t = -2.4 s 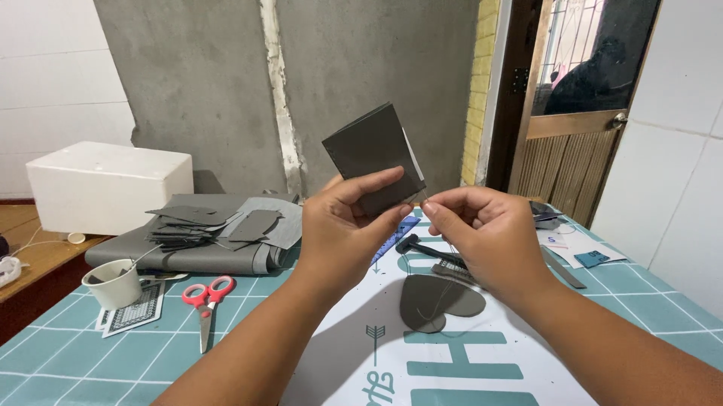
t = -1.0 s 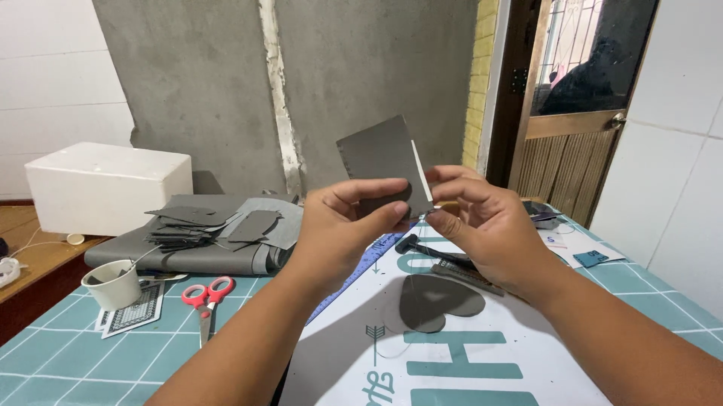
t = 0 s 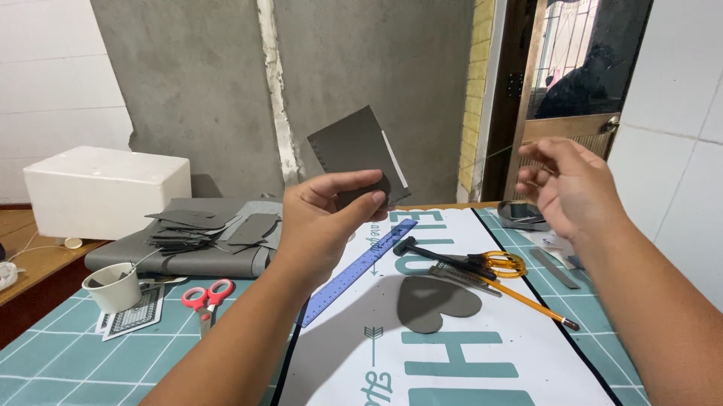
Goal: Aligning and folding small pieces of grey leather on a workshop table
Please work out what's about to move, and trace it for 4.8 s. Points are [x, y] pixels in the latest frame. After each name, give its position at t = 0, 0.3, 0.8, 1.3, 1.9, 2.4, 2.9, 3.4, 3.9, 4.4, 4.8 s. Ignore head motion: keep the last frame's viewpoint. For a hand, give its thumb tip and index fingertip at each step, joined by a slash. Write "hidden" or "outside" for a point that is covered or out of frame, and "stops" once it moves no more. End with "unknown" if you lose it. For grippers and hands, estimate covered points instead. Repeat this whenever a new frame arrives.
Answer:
grey leather card holder: [358, 158] [357, 159] [359, 161] [362, 165] [365, 167] [367, 166] [383, 176] [396, 191] [417, 265] [391, 236] [392, 245]
sewing needle with thread: [503, 150] [504, 167] [503, 180] [500, 186] [501, 188] [503, 184] hidden hidden hidden hidden hidden
left hand: [381, 197]/[379, 176] [378, 197]/[376, 176] [379, 200]/[379, 178] [383, 202]/[383, 181] [385, 204]/[385, 182] [384, 200]/[388, 179] [395, 211]/[387, 159] [408, 224]/[381, 140] [411, 234]/[412, 211] [388, 217]/[394, 218] [389, 221]/[394, 220]
right hand: [540, 145]/[536, 146] [561, 161]/[556, 160] [576, 179]/[559, 174] [581, 183]/[558, 174] [580, 183]/[569, 175] [591, 183]/[595, 174] [469, 195]/[460, 188] [440, 212]/[430, 215] [433, 231]/[428, 235] [504, 166]/[498, 153] [442, 213]/[427, 212]

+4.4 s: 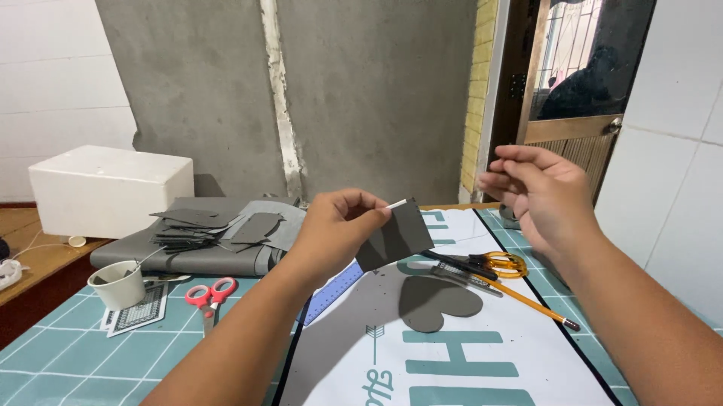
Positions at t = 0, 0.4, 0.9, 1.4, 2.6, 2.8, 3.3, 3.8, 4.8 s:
grey leather card holder: [393, 235] [394, 244] [406, 246] [384, 234] [416, 207] [416, 206] [413, 206] [415, 206] [417, 213]
left hand: [390, 215]/[396, 216] [391, 220]/[396, 219] [405, 223]/[410, 223] [376, 206]/[383, 215] [387, 221]/[386, 208] [385, 219]/[386, 206] stops
right hand: [505, 166]/[499, 153] [443, 213]/[429, 212] [448, 205]/[433, 207] [524, 173]/[513, 160] [456, 206]/[447, 206] [465, 197]/[451, 203] [463, 200]/[452, 201] [469, 189]/[451, 197] [454, 205]/[451, 208]

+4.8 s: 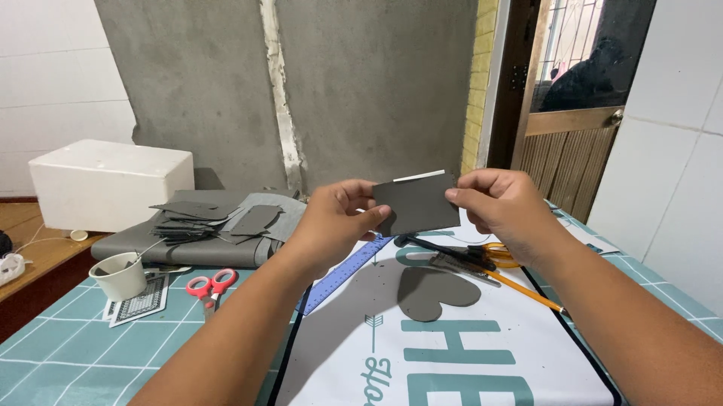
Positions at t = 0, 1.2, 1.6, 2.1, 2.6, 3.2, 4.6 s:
grey leather card holder: [416, 204] [413, 215] [414, 216] [414, 215] [427, 213] [424, 191] [418, 217]
left hand: [384, 210]/[389, 195] [384, 187]/[395, 199] [385, 186]/[396, 198] [386, 187]/[397, 199] [390, 199]/[399, 207] [386, 202]/[392, 208] [387, 197]/[389, 189]
right hand: [453, 196]/[450, 199] [452, 204]/[448, 208] [454, 203]/[445, 206] [452, 203]/[443, 205] [453, 191]/[450, 189] [457, 185]/[454, 183] [448, 205]/[441, 203]

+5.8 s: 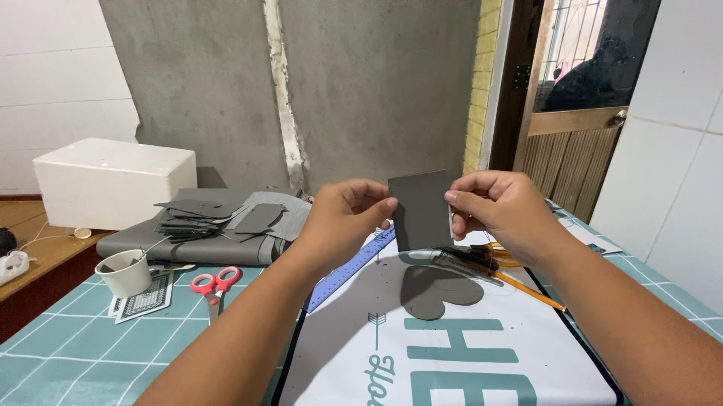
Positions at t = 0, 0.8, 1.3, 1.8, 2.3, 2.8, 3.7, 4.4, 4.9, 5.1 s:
grey leather card holder: [420, 211] [418, 209] [417, 208] [416, 208] [412, 207] [418, 216] [394, 195] [392, 196] [402, 200] [405, 205]
left hand: [392, 204]/[394, 199] [388, 202]/[393, 196] [387, 201]/[392, 194] [389, 200]/[392, 195] [421, 229]/[376, 162] [406, 226]/[432, 204] [390, 180]/[405, 194] [392, 196]/[399, 195] [401, 209]/[420, 190] [401, 213]/[424, 199]
right hand: [451, 199]/[445, 199] [451, 194]/[442, 196] [452, 199]/[444, 199] [450, 203]/[444, 203] [445, 202]/[441, 203] [443, 197]/[437, 209] [450, 213]/[436, 210] [448, 227]/[432, 228] [460, 203]/[445, 202] [445, 193]/[431, 207]

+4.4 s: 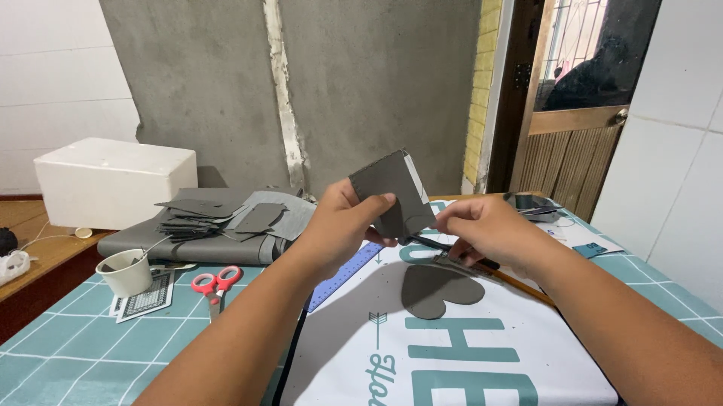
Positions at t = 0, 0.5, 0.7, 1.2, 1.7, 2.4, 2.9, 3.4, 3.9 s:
grey leather card holder: [392, 196] [403, 200] [406, 205] [415, 211] [385, 193] [407, 206] [400, 207] [388, 198] [390, 209]
left hand: [393, 196]/[399, 194] [402, 208]/[421, 189] [401, 213]/[425, 199] [371, 188]/[379, 157] [375, 188]/[384, 184] [400, 200]/[404, 188] [406, 202]/[410, 196] [391, 189]/[395, 187] [411, 224]/[396, 200]
right hand: [449, 226]/[432, 228] [461, 203]/[446, 202] [446, 193]/[432, 207] [442, 205]/[443, 207] [426, 202]/[426, 206] [427, 213]/[430, 210] [430, 206]/[426, 204] [426, 214]/[421, 207] [428, 213]/[424, 210]

